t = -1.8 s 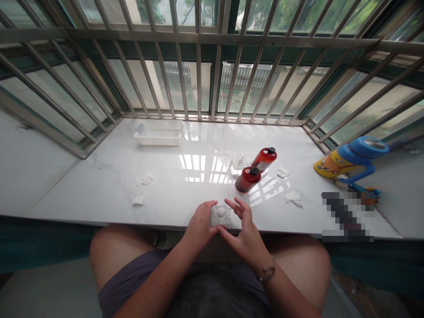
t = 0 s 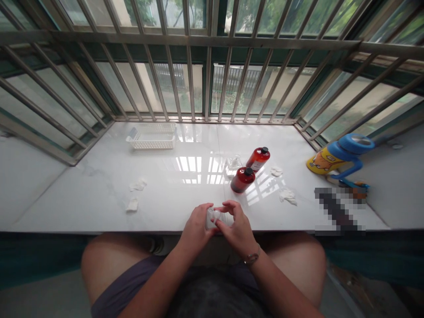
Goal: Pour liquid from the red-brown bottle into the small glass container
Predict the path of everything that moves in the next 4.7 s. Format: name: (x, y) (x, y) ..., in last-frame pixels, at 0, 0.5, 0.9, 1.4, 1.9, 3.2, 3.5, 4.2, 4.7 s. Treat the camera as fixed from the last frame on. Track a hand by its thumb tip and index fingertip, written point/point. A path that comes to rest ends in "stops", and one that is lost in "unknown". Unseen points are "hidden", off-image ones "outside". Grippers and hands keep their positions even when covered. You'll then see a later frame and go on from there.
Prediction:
small square clear glass container: (216, 219) (216, 218) (227, 217) (269, 185) (264, 183) stops
small square clear glass container: (233, 166) (233, 166) (233, 166) (233, 166) (233, 166) (181, 191) (175, 199) stops
red-brown bottle with black cap: (258, 159) (258, 159) (258, 159) (258, 159) (258, 159) (258, 159) (258, 159) (254, 154) (197, 184)
left hand: (214, 225)/(213, 207) (212, 223)/(212, 206) (223, 227)/(218, 202) (165, 250)/(169, 247) (119, 254)/(106, 242) (110, 249)/(106, 243) (109, 250)/(108, 243) (107, 239)/(94, 240) (107, 242)/(97, 239)
right hand: (217, 219)/(223, 205) (217, 218)/(224, 213) (230, 214)/(239, 211) (269, 179)/(280, 175) (271, 179)/(277, 167) (174, 185)/(177, 180) (160, 192)/(168, 186) (259, 142)/(264, 144) (199, 180)/(200, 179)

